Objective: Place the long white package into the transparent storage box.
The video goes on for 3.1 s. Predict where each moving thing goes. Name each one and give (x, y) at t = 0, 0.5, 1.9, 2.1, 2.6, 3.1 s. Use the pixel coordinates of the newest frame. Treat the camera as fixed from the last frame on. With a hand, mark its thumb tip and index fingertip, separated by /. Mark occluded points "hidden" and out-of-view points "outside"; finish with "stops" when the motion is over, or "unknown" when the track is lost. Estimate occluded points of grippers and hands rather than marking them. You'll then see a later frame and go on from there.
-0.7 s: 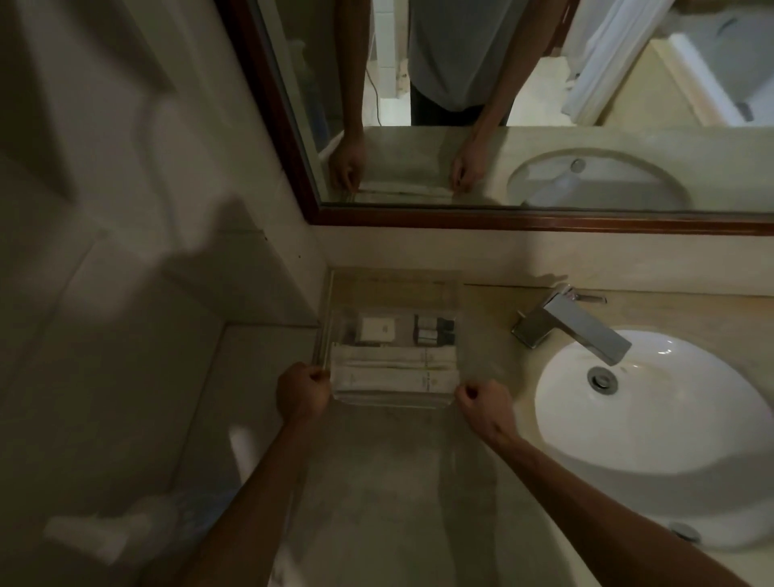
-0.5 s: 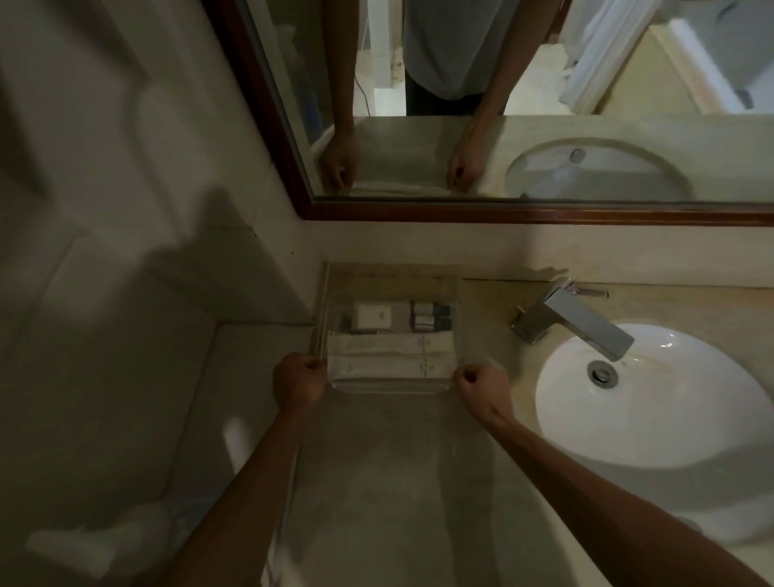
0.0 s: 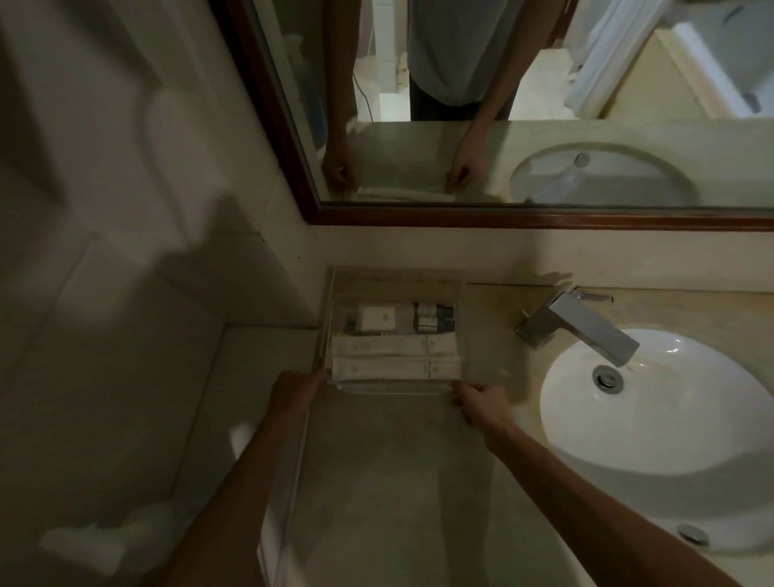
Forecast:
clear plastic tray of toiletries: (397, 347) (396, 336) (396, 353) (396, 344) (398, 325) (398, 321)
left hand: (329, 369)/(325, 389) (323, 371)/(330, 377) (353, 367)/(329, 394) (349, 354)/(329, 382) (340, 361)/(343, 364) (345, 357)/(352, 365)
right hand: (455, 382)/(452, 397) (455, 384)/(454, 383) (445, 392)/(449, 406) (443, 371)/(444, 390) (448, 372)/(452, 369) (443, 376)/(447, 381)

